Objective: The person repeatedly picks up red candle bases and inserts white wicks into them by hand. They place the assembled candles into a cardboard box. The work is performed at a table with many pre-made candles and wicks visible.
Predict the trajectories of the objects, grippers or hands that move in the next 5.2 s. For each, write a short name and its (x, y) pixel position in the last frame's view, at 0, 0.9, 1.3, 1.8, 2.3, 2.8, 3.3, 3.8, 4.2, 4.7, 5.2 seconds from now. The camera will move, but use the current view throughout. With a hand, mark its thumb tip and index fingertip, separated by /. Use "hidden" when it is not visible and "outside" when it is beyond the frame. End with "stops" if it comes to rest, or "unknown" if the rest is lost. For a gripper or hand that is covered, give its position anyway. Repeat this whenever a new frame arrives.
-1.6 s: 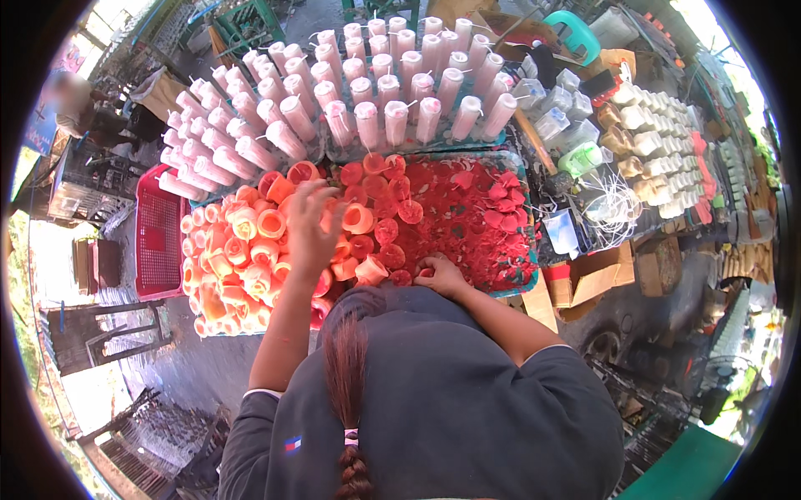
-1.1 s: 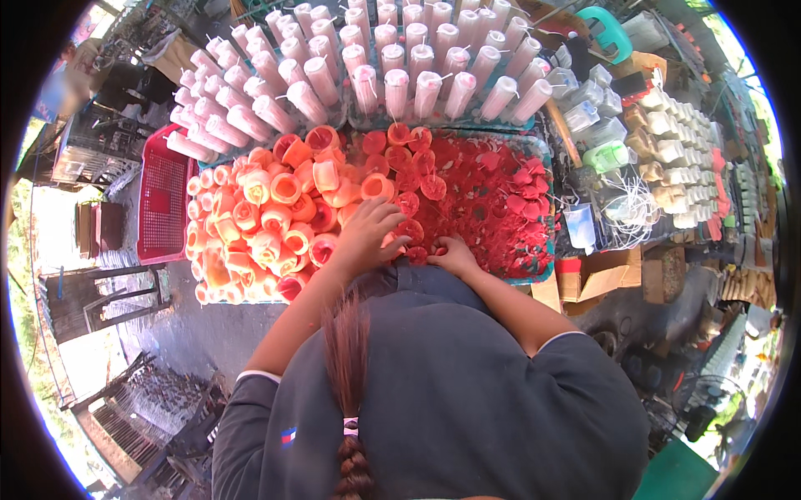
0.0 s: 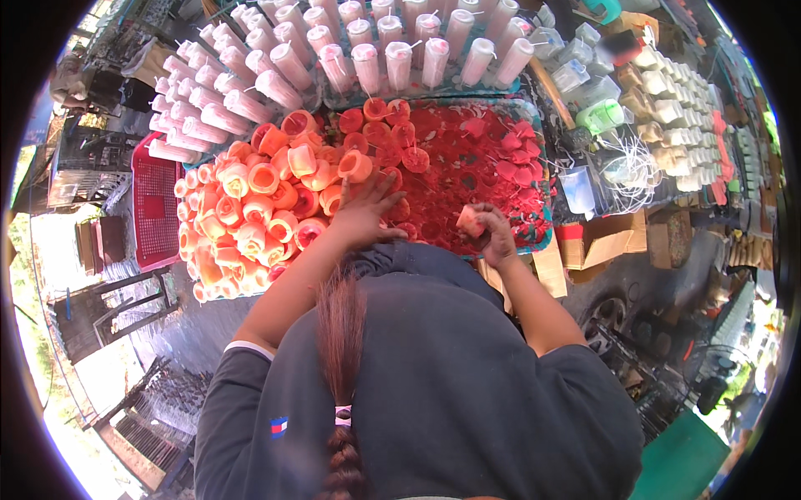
orange silicone candle mold: (471, 221) (432, 185) (427, 182) (426, 183) (410, 182) (417, 198) (409, 181) (420, 188) (423, 187) (411, 186) (415, 190)
left hand: (404, 233)/(400, 194) (437, 197)/(433, 184) (426, 186)/(427, 175) (428, 193)/(427, 176) (415, 184)/(411, 166) (427, 209)/(425, 189) (422, 192)/(420, 177) (426, 210)/(417, 199) (422, 188)/(423, 185) (409, 186)/(412, 179) (403, 186)/(414, 180)
right hand: (473, 216)/(470, 206) (455, 174)/(432, 167) (446, 163)/(421, 162) (448, 173)/(422, 164) (424, 175)/(410, 159) (429, 170)/(415, 181) (427, 171)/(415, 157) (442, 165)/(418, 173) (440, 175)/(417, 164) (424, 178)/(408, 172) (427, 168)/(413, 171)

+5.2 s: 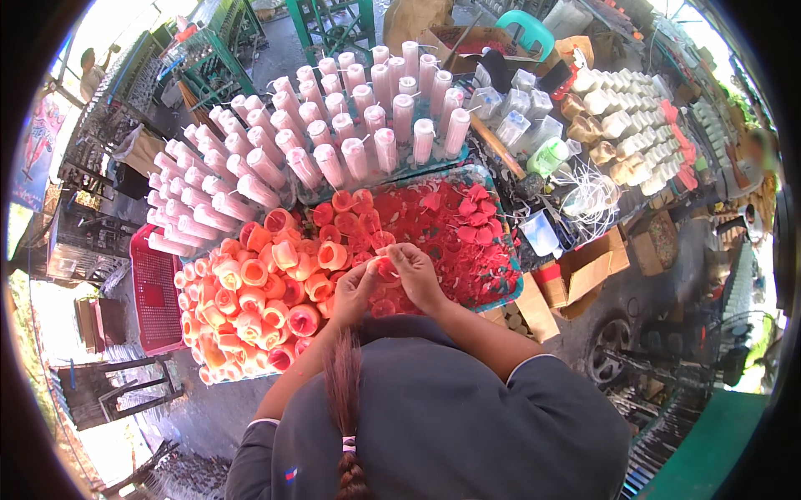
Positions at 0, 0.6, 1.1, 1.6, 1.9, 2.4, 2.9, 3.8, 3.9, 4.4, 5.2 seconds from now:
orange silicone candle mold: (384, 269) (365, 257) (367, 256) (374, 260) (383, 264) (362, 262) (374, 268) (360, 272) (361, 277) (364, 275) (336, 263)
small red candle: hidden hidden hidden (383, 265) (392, 279) (377, 277) hidden hidden hidden hidden (385, 302)
left hand: (374, 267)/(383, 260) (348, 247)/(362, 241) (358, 241)/(368, 247) (352, 247)/(373, 249) (363, 244)/(383, 250) (376, 264)/(369, 258) (380, 255)/(372, 263) (386, 273)/(362, 266) (385, 274)/(362, 269) (361, 243)/(361, 262) (327, 217)/(326, 242)
right hand: (391, 248)/(380, 253) (382, 257)/(368, 246) (381, 256)/(376, 231) (391, 248)/(386, 248) (400, 248)/(392, 254) (382, 262)/(380, 287) (375, 306)/(366, 305) (368, 293)/(363, 293) (371, 295)/(367, 295) (379, 307)/(376, 302) (366, 288)/(369, 294)

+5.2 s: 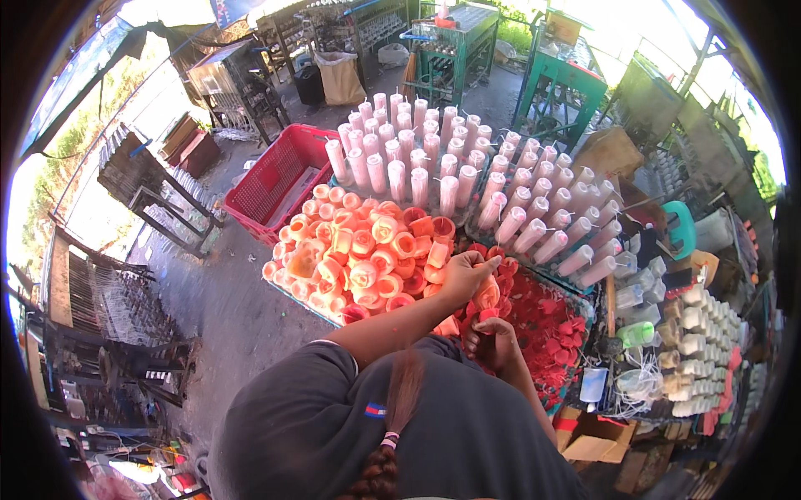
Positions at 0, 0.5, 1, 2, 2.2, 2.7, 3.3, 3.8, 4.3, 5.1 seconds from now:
orange silicone candle mold: (486, 291) (464, 252) (455, 255) stops
small red candle: (486, 344) (475, 335) (566, 347) hidden hidden hidden hidden hidden hidden hidden
handful of red candles: hidden hidden hidden hidden hidden hidden (572, 326) (571, 317) (564, 342) (561, 333)
left hand: (499, 257)/(482, 272) (456, 218)/(448, 238) (449, 281)/(432, 281) (453, 307)/(458, 282) (449, 310)/(456, 287) (454, 314)/(464, 292) (431, 319)/(440, 301) (429, 322)/(440, 307) (424, 321)/(432, 311) (460, 333)/(470, 323)
right hand: (482, 324)/(479, 330) (469, 344)/(467, 345) (558, 350)/(573, 343) (470, 330)/(478, 308) (464, 316)/(480, 290) (472, 303)/(487, 274) (557, 334)/(582, 320) (557, 326)/(582, 310) (551, 348)/(572, 334) (547, 338)/(561, 328)

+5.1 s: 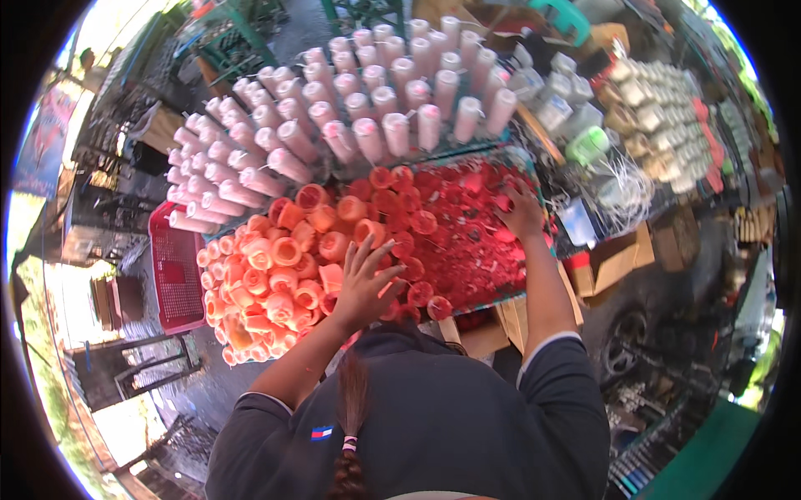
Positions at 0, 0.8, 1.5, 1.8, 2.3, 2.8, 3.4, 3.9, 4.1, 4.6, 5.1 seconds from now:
handful of red candles: (508, 195) (583, 276) (523, 368) (518, 372) (513, 380) (503, 381) (484, 356) (463, 293) hidden hidden hidden
handful of red candles: hidden (530, 223) (516, 240) (517, 245) (518, 252) (518, 253) (496, 347) (450, 286) hidden hidden hidden
left hand: (401, 286)/(402, 269) (531, 258)/(538, 216) (513, 254)/(519, 234) (514, 253)/(523, 237) (511, 257)/(526, 248) (510, 253)/(525, 247) (497, 344)/(497, 331) (450, 288)/(450, 276) (452, 285)/(453, 270) (453, 319)/(449, 303) (484, 271)/(492, 260)
right hand: (498, 209)/(504, 190) (603, 270)/(597, 262) (537, 359)/(527, 355) (531, 362)/(520, 359) (525, 372)/(514, 370) (515, 373)/(506, 371) (496, 351)/(491, 349) (475, 288)/(473, 290) (470, 285)/(469, 287) (471, 328)/(478, 318) (541, 271)/(551, 259)

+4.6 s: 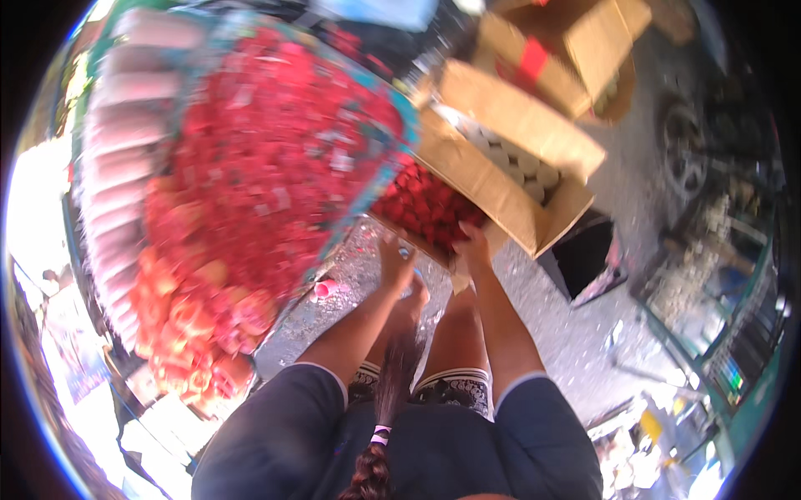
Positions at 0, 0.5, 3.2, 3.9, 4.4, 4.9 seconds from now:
orange silicone candle mold: hidden hidden (307, 273) (288, 275) (125, 271) (126, 267)
left hand: (417, 249)/(401, 231) (260, 227)/(242, 210) (198, 374)/(197, 362) (163, 353)/(176, 330) (117, 277)/(129, 237) (117, 283)/(119, 256)
right hand: (453, 243)/(459, 222) (382, 132)/(379, 96) (309, 297)/(295, 250) (284, 284)/(280, 252) (111, 277)/(115, 242) (111, 236)/(119, 249)

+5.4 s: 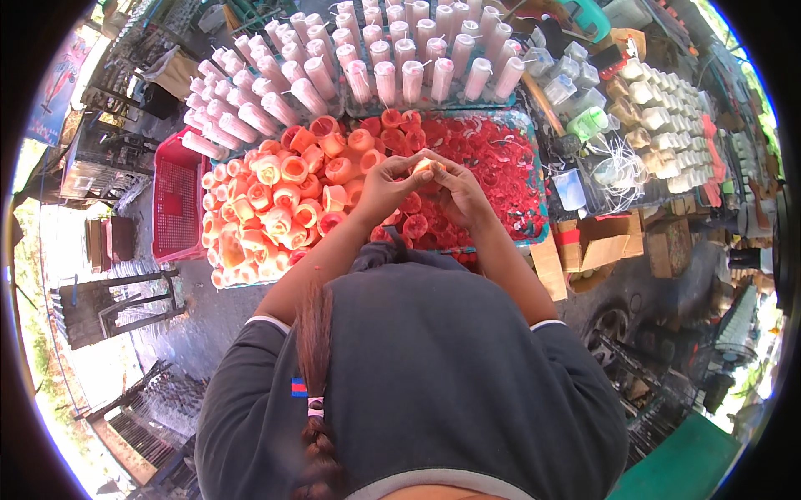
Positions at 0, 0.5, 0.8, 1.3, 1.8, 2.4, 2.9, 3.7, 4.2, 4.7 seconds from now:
orange silicone candle mold: (425, 170) (419, 169) (407, 166) (422, 177) (404, 165) (411, 172) (434, 153) (440, 221) (440, 221) hidden
small red candle: hidden hidden (404, 178) (429, 196) (420, 176) (419, 196) (493, 176) (493, 158) stops
left hand: (427, 172)/(425, 155) (409, 166)/(417, 161) (394, 150)/(403, 152) (406, 163)/(421, 166) (415, 164)/(411, 166) (401, 143)/(399, 156) (439, 158)/(425, 155) (416, 224)/(411, 198) (418, 165)/(404, 157) (402, 156)/(404, 155)
right hand: (437, 160)/(421, 152) (431, 157)/(422, 152) (426, 165)/(420, 156) (430, 174)/(423, 168) (448, 147)/(429, 171) (413, 204)/(402, 206) (483, 183)/(497, 173) (415, 172)/(425, 151) (423, 176)/(425, 143) (428, 147)/(404, 145)

